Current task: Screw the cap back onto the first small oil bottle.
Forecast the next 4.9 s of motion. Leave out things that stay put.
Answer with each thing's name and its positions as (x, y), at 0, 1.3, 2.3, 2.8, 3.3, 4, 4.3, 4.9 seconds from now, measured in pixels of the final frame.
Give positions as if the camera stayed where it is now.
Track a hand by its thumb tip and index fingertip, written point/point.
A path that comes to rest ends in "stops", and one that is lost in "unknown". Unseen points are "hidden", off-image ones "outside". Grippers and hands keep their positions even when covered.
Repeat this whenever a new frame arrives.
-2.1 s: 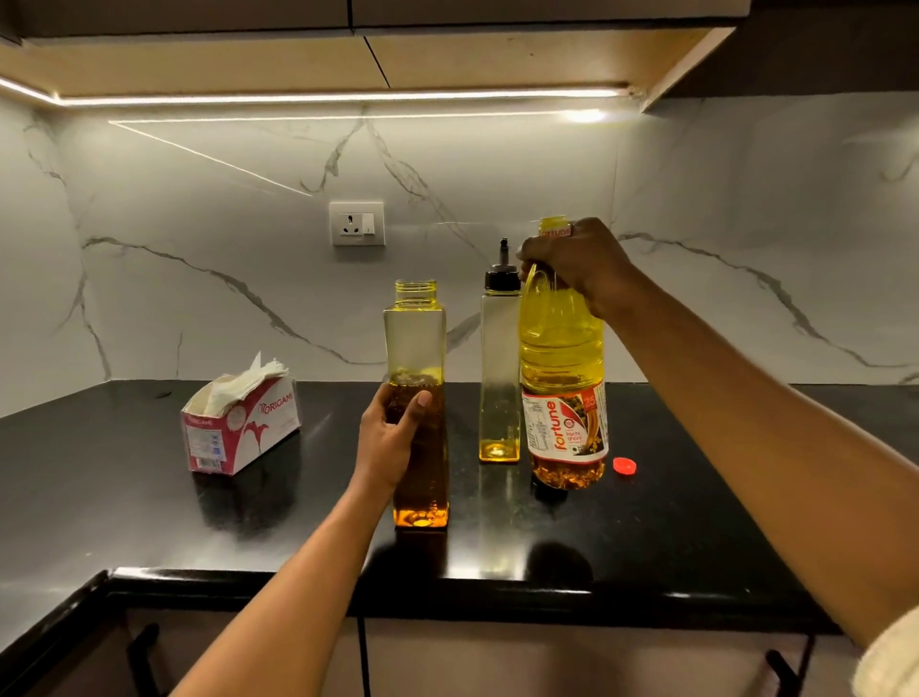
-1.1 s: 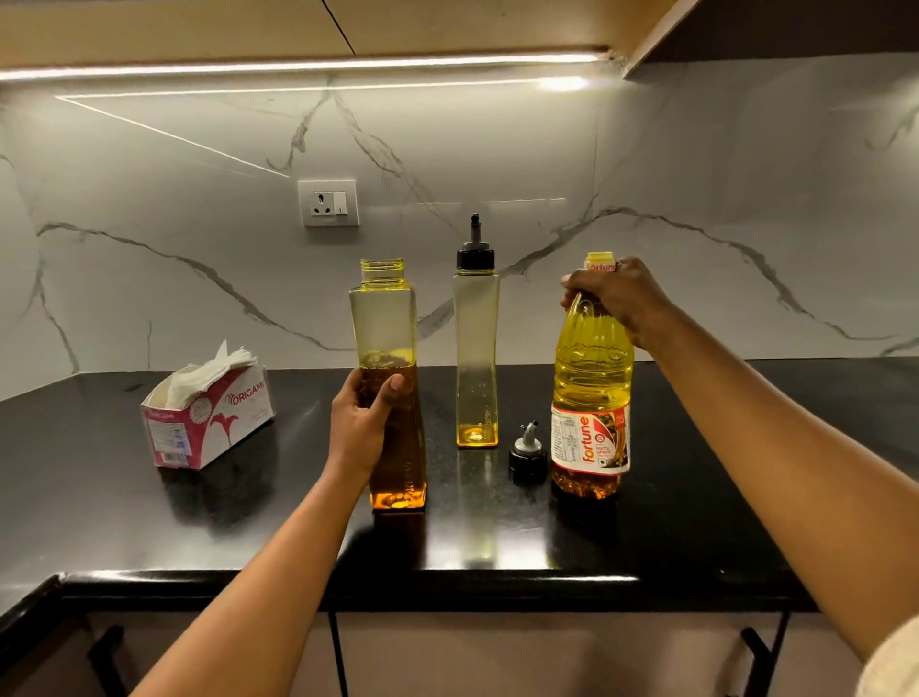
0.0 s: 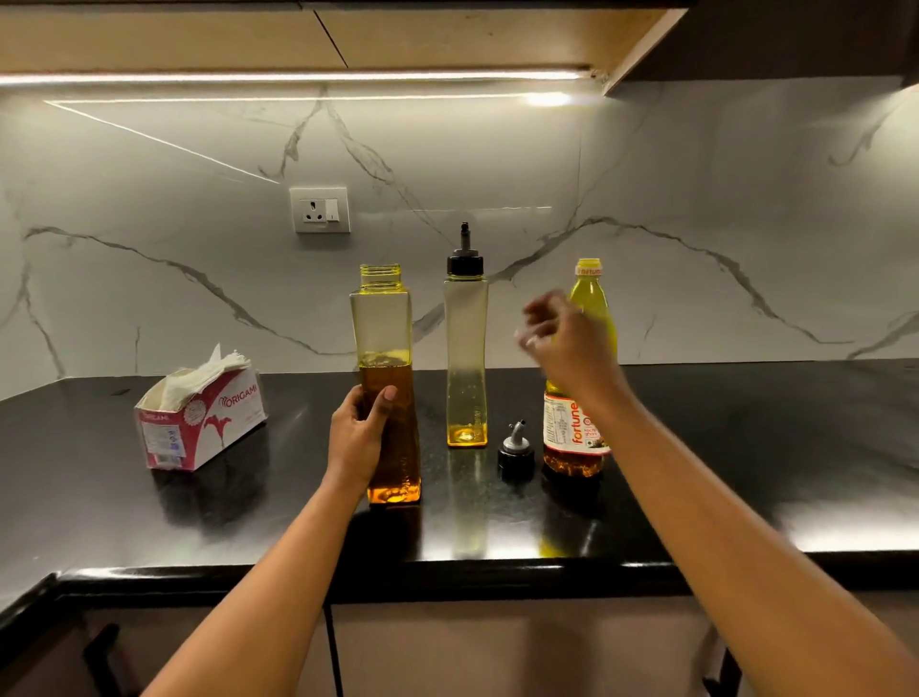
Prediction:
small square bottle of amber oil: (388, 388) (392, 391) (412, 395) stops
black spout cap: (515, 453) (419, 243) (396, 257) stops
left hand: (396, 386)/(391, 384) (398, 410)/(391, 388) (420, 416)/(409, 390) stops
right hand: (516, 331)/(528, 309) (414, 250)/(422, 199) (381, 260)/(391, 236) (400, 269)/(390, 237) (386, 268)/(395, 251) (398, 269)/(403, 255) (421, 254)/(401, 244) (416, 275)/(400, 256)

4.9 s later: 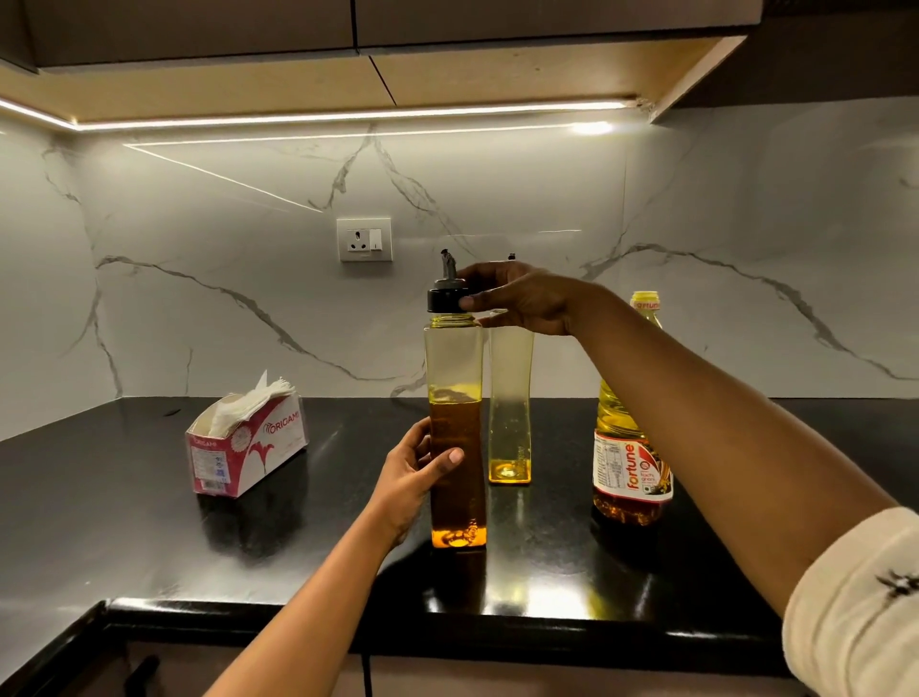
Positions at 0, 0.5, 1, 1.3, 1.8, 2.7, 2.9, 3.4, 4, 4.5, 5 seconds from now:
right hand: (465, 308)/(449, 289) (467, 306)/(450, 284) (469, 305)/(449, 284) (456, 284)/(455, 266) (448, 270)/(446, 268) (439, 296)/(449, 281) (457, 274)/(442, 275) (451, 263)/(443, 271) (456, 291)/(439, 286) (461, 250)/(476, 280) (428, 278)/(456, 275)

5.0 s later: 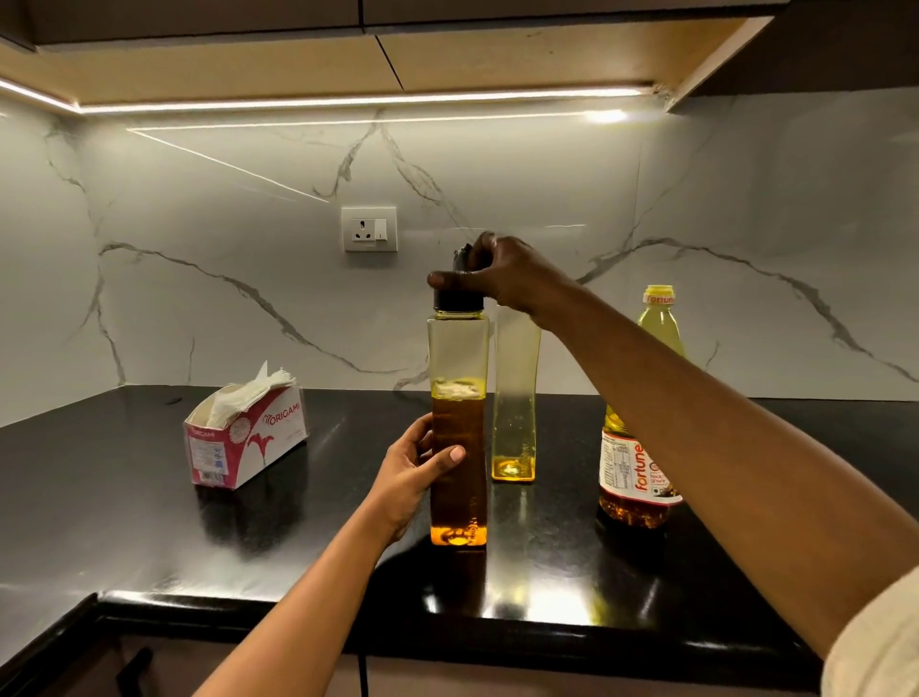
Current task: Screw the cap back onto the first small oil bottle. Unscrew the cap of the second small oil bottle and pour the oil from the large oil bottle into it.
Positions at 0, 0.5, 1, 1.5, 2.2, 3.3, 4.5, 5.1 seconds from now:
small square bottle of amber oil: (458, 425) (460, 425) (458, 427) (460, 427) (461, 425) (411, 388) stops
small square yellowish clear bottle: (515, 391) (515, 391) (515, 391) (515, 391) (515, 391) (515, 391) (488, 405) (488, 428)
black spout cap: (458, 293) (460, 285) (454, 285) (461, 288) (459, 285) (408, 284) stops
black spout cap: (520, 249) (520, 249) (520, 249) (520, 249) (520, 249) (520, 249) (494, 288) (490, 292)
left hand: (469, 452)/(457, 421) (469, 453)/(457, 421) (468, 449)/(454, 420) (472, 457)/(462, 419) (475, 460)/(459, 420) (413, 434)/(398, 399) (492, 449)/(478, 425) (493, 481)/(476, 451)
right hand: (432, 268)/(462, 265) (422, 299)/(447, 275) (422, 298)/(428, 289) (445, 296)/(431, 285) (425, 298)/(440, 284) (455, 445)/(457, 426) (506, 435)/(497, 431) (536, 368)/(526, 369)

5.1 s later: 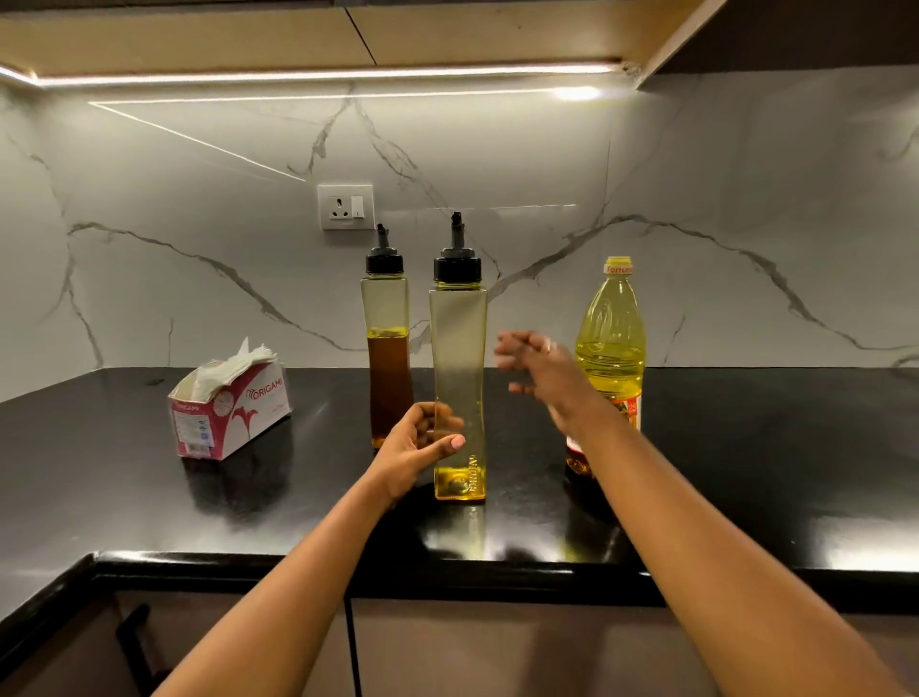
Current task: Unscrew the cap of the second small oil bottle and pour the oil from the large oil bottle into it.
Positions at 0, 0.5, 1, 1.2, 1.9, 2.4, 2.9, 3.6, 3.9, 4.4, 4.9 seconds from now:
right hand: (504, 336)/(497, 338) (422, 270)/(441, 264) (435, 277)/(431, 263) (426, 243)/(462, 248) (439, 237)/(462, 242) (447, 273)/(454, 240) (450, 271)/(457, 250) (445, 273)/(453, 257) (419, 236)/(460, 245) (428, 242)/(462, 215) (443, 267)/(444, 220)

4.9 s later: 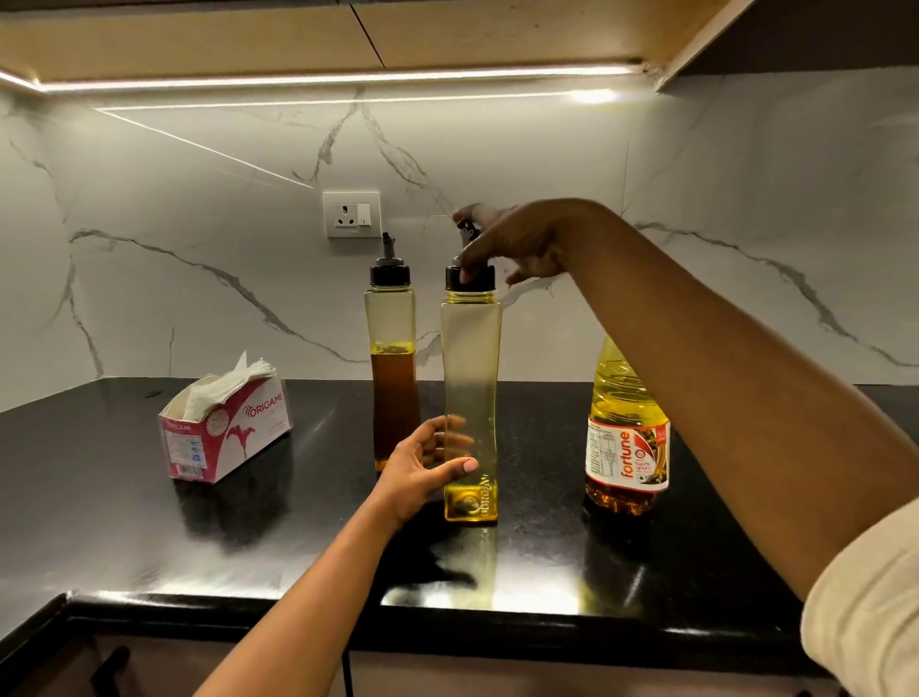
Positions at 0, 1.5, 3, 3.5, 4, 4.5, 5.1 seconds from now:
black spout cap: (470, 272) (469, 268) (469, 267) (467, 267) (468, 269) (463, 261) (496, 232)
right hand: (453, 280)/(454, 229) (450, 277)/(462, 233) (446, 275)/(463, 262) (449, 269)/(437, 233) (452, 277)/(456, 258) (432, 272)/(459, 265) (472, 250)/(480, 230)

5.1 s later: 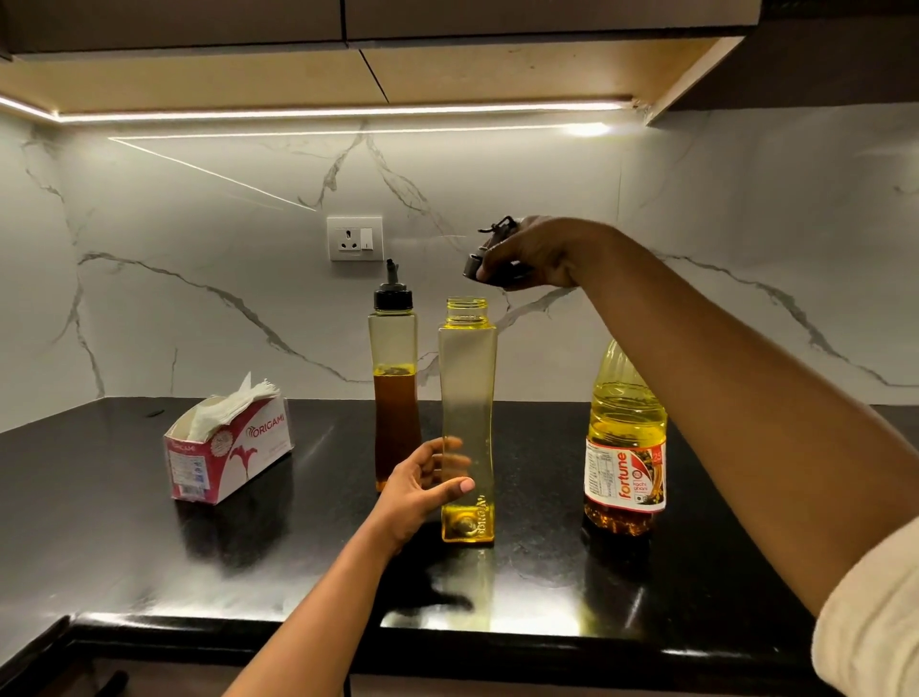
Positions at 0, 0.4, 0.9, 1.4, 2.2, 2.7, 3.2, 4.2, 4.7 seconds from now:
large Fortune oil bottle: (626, 423) (626, 423) (626, 423) (626, 423) (626, 423) (630, 418) (591, 431) (604, 309) (606, 290)
black spout cap: (495, 262) (529, 359) (511, 460) (508, 470) stops
right hand: (473, 277)/(480, 258) (503, 365)/(522, 350) (501, 481)/(514, 449) (496, 493)/(518, 438) (617, 331)/(663, 293) (591, 314)/(599, 326) (531, 324)/(541, 339) (485, 293)/(502, 288) (491, 285)/(499, 282)

